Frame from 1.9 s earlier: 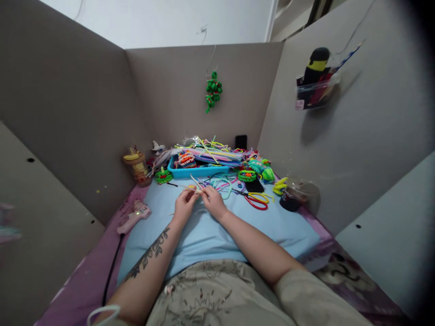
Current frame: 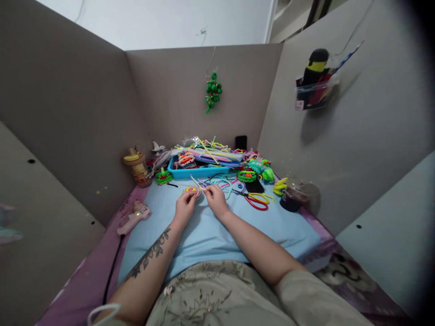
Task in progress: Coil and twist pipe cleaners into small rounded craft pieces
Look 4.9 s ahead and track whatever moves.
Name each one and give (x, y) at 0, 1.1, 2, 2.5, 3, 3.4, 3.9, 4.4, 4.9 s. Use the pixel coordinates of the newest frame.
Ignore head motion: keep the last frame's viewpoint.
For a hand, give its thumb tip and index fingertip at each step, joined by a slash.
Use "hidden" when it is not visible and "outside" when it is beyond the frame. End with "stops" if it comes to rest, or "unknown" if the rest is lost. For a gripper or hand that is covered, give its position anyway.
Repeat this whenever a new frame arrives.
right hand: (206, 190)/(204, 193) (200, 196)/(198, 195) (206, 193)/(204, 196) (202, 197)/(200, 192) (205, 191)/(203, 193) (206, 192)/(205, 195) (202, 197)/(201, 194) (205, 192)/(202, 195) (206, 192)/(204, 195)

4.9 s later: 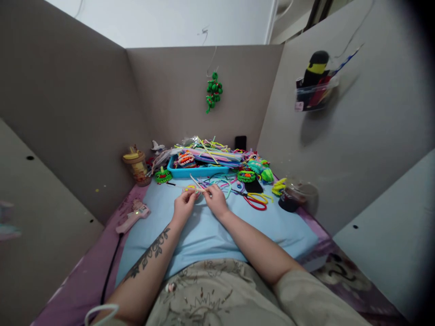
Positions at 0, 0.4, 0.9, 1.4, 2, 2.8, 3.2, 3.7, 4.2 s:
right hand: (205, 191)/(204, 194) (205, 194)/(204, 196) (203, 196)/(199, 196) (200, 197)/(195, 198) (204, 191)/(201, 194) stops

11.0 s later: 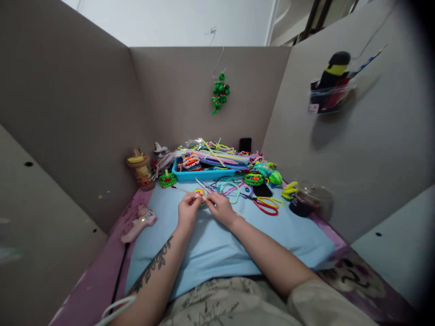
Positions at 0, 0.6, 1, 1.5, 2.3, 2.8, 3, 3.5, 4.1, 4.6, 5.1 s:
wooden skewer wrapped with pale pink pipe cleaner: (202, 197) (203, 197) (195, 207) (190, 202) (179, 194) (181, 198) (186, 195) (196, 196) (203, 199) stops
short white pipe cleaner: (200, 184) (200, 184) (200, 184) (200, 184) (210, 185) hidden hidden hidden hidden hidden hidden
left hand: (202, 196)/(202, 198) (202, 195)/(201, 191) (189, 189)/(190, 190) (187, 192)/(189, 190) (187, 186)/(187, 187) (193, 193)/(189, 190) (198, 194)/(194, 191) (200, 195)/(203, 188) (205, 201)/(205, 197) stops
right hand: (207, 200)/(203, 201) (209, 202)/(208, 199) (217, 192)/(215, 194) (217, 200)/(215, 195) (226, 184)/(218, 183) (228, 187)/(220, 185) (217, 192)/(210, 184) (207, 196)/(202, 195) (207, 198)/(202, 196) stops

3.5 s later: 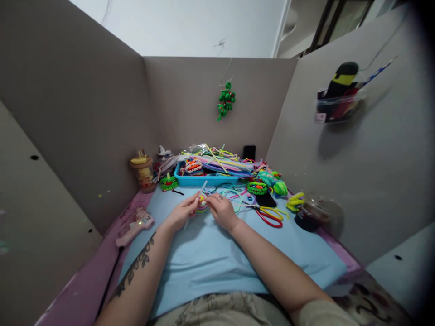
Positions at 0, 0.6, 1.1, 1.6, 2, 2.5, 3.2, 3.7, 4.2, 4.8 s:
wooden skewer wrapped with pale pink pipe cleaner: (196, 202) (203, 205) stops
left hand: (201, 201)/(203, 194) (206, 208)/(205, 204) (203, 210)/(207, 205) (205, 209)/(208, 204) (200, 205)/(202, 203) (199, 206)/(201, 202) (203, 207)/(204, 204) stops
right hand: (208, 203)/(202, 201) (208, 204)/(203, 202) (208, 208)/(203, 206) (210, 206)/(204, 205) (211, 202)/(211, 195) (207, 204)/(204, 203) (207, 204)/(204, 202) (207, 205)/(203, 205) (205, 207)/(203, 207) (205, 204)/(203, 203)

